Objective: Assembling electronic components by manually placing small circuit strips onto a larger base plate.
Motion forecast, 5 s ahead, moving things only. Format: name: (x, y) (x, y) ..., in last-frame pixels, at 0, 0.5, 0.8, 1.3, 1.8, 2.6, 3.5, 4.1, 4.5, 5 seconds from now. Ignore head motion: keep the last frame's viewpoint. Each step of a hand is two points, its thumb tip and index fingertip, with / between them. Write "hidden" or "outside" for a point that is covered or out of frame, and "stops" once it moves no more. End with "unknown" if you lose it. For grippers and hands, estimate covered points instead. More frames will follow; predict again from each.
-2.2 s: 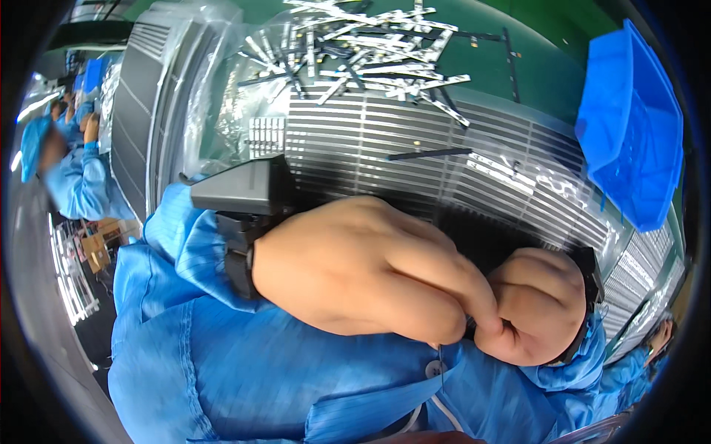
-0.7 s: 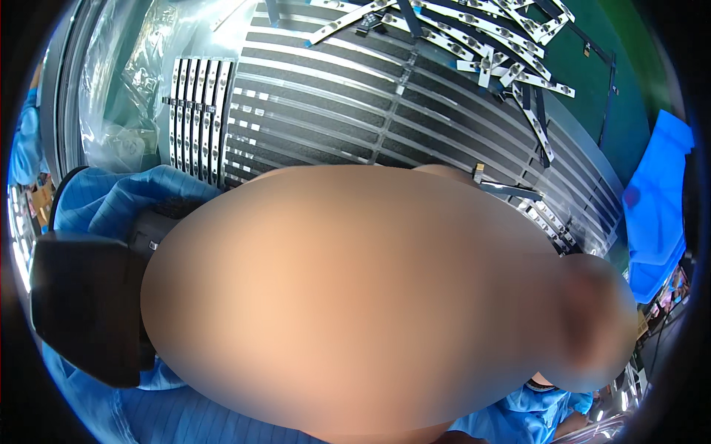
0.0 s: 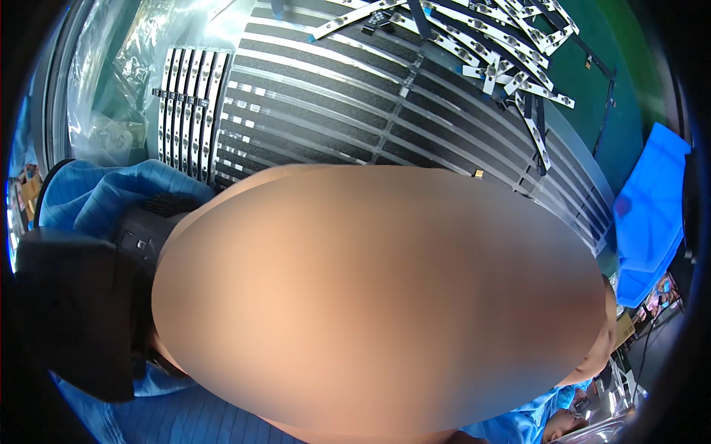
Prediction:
white circuit strip with black tab: hidden hidden (534, 265) (549, 266) (532, 263) (527, 263) (551, 272) (545, 270) stops
left hand: (411, 293)/(458, 239) (430, 255)/(489, 192) (409, 228)/(484, 154) (421, 284)/(476, 262) (443, 310)/(504, 263) (435, 290)/(501, 254) (465, 293)/(522, 263) (479, 295)/(527, 265) (463, 291)/(523, 262) (460, 298)/(528, 257)
right hand: (548, 289)/(556, 278) (552, 294)/(564, 290) (555, 292)/(567, 288) (558, 295)/(569, 291) (548, 303)/(556, 297) (552, 291)/(559, 281) (566, 295)/(575, 285) (558, 297)/(573, 286) (557, 300)/(569, 287) (549, 318)/(565, 297)

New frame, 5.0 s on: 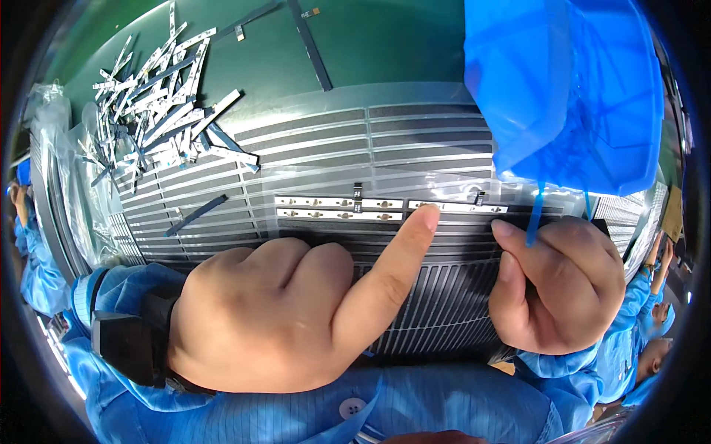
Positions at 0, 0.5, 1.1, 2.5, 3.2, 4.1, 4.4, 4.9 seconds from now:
left hand: (356, 284)/(401, 213) (352, 289)/(391, 215) (327, 289)/(372, 231) (243, 237)/(250, 212) (259, 233)/(271, 211) (284, 226)/(267, 192) (277, 224)/(268, 204) (275, 220)/(262, 208)
right hand: (512, 262)/(509, 228) (509, 255)/(502, 219) (516, 256)/(514, 222) (383, 240)/(355, 193) (388, 254)/(366, 204) (383, 272)/(370, 209) (382, 274)/(365, 208) (373, 284)/(353, 222)

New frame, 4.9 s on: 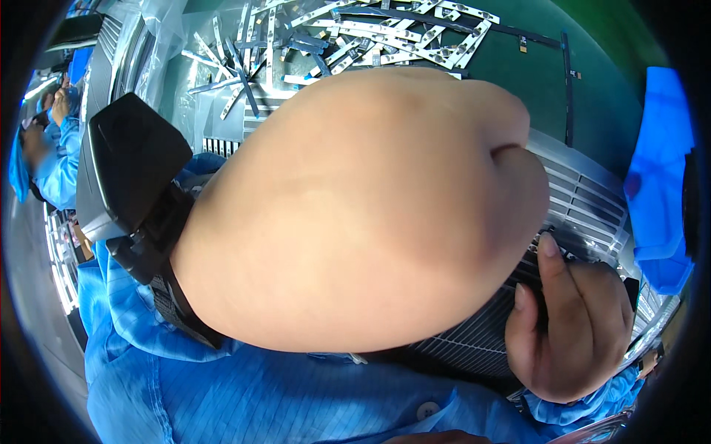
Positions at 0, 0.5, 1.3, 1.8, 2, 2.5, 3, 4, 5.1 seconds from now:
white circuit strip with round contacts: (517, 235) (517, 235) (517, 235) (517, 235) (524, 238) (540, 245) hidden hidden hidden
left hand: (481, 225)/(500, 214) (469, 247)/(495, 217) (479, 253)/(504, 214) (486, 249)/(534, 220) (495, 270)/(529, 253) (451, 231)/(487, 207) (405, 235)/(442, 197) (332, 197)/(384, 162) (384, 162)/(404, 162)
right hand: (520, 305)/(540, 249) (505, 338)/(522, 290) (506, 397)/(519, 364) (483, 390)/(488, 359) (484, 396)/(489, 364) (502, 436)/(502, 417) (482, 343)/(488, 305) (434, 236)/(443, 213) (444, 220)/(455, 204)

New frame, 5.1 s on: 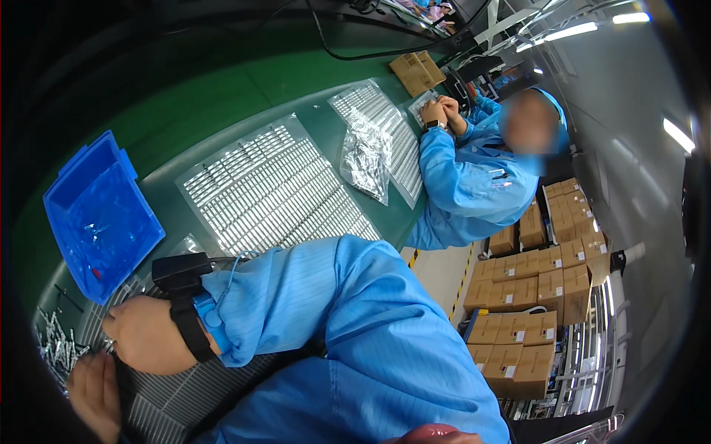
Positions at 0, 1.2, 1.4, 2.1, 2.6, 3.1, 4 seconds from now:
white circuit strip with round contacts: hidden hidden hidden (107, 359) (112, 376) (124, 387) (158, 350)
left hand: (106, 372)/(105, 365) (105, 377)/(101, 364) (105, 381)/(101, 367) (105, 394)/(100, 382) (113, 399)/(110, 397) (119, 398)/(111, 392) (141, 375)/(128, 369)
right hand: (142, 360)/(140, 348) (137, 356)/(135, 344) (138, 354)/(134, 342) (137, 352)/(129, 339) (136, 374)/(131, 361) (146, 379)/(145, 367) (175, 339)/(159, 338)

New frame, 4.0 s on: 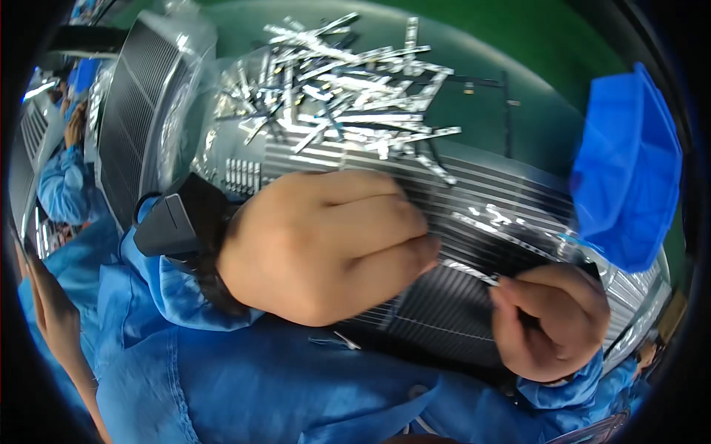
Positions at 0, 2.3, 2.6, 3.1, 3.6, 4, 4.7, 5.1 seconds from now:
white circuit strip with round contacts: (470, 272) hidden hidden (486, 231) (480, 230) (485, 234) (486, 231) (480, 230)
left hand: (409, 251)/(417, 237) (404, 215)/(397, 203) (396, 226)/(412, 206) (392, 236)/(433, 202) (381, 247)/(427, 209) (394, 253)/(448, 219) (388, 246)/(450, 214) (390, 249)/(448, 218)
right hand: (500, 296)/(507, 287) (508, 248)/(510, 231) (506, 250)/(507, 233) (509, 247)/(507, 233) (507, 250)/(505, 230) (514, 253)/(512, 233) (504, 278)/(505, 248) (504, 274)/(504, 241)

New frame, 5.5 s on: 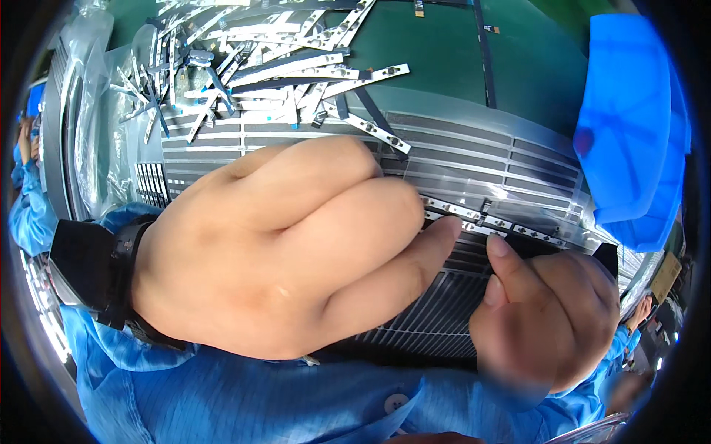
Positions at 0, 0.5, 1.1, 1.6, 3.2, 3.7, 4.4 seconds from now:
left hand: (353, 267)/(435, 223) (259, 192)/(338, 163) (326, 179)/(409, 165) (348, 243)/(361, 222) (380, 229)/(380, 206) (340, 165)/(373, 140) (269, 204)/(264, 167)
right hand: (504, 285)/(507, 246) (408, 237)/(432, 232) (414, 215)/(429, 154) (448, 282)/(457, 285) (465, 252)/(466, 215) (462, 294)/(457, 272) (448, 300)/(435, 285)

